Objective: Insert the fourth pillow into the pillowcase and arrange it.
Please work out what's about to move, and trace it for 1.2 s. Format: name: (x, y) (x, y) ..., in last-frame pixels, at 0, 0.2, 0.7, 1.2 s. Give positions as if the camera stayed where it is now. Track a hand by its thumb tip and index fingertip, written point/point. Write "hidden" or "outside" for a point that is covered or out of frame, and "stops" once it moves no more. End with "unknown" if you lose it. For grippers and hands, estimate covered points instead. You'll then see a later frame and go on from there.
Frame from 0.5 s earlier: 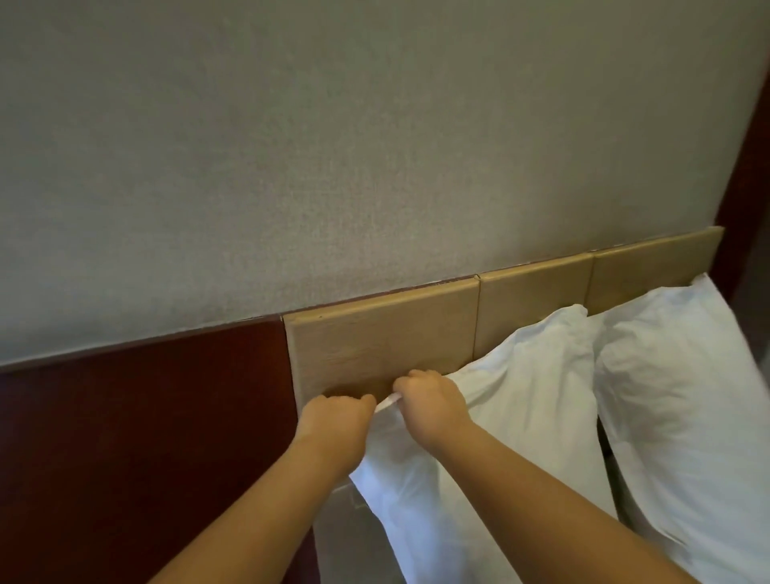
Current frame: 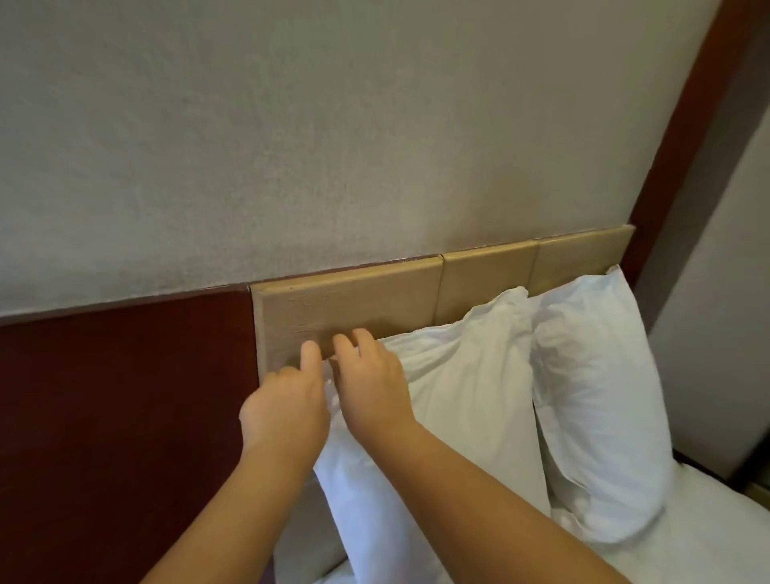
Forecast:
white pillow in pillowcase: (445, 458) (446, 456) (443, 463) (427, 470)
left hand: (313, 381)/(310, 360) (303, 420)/(297, 426) outside outside
right hand: (331, 375)/(336, 363) (344, 427)/(351, 413) outside outside

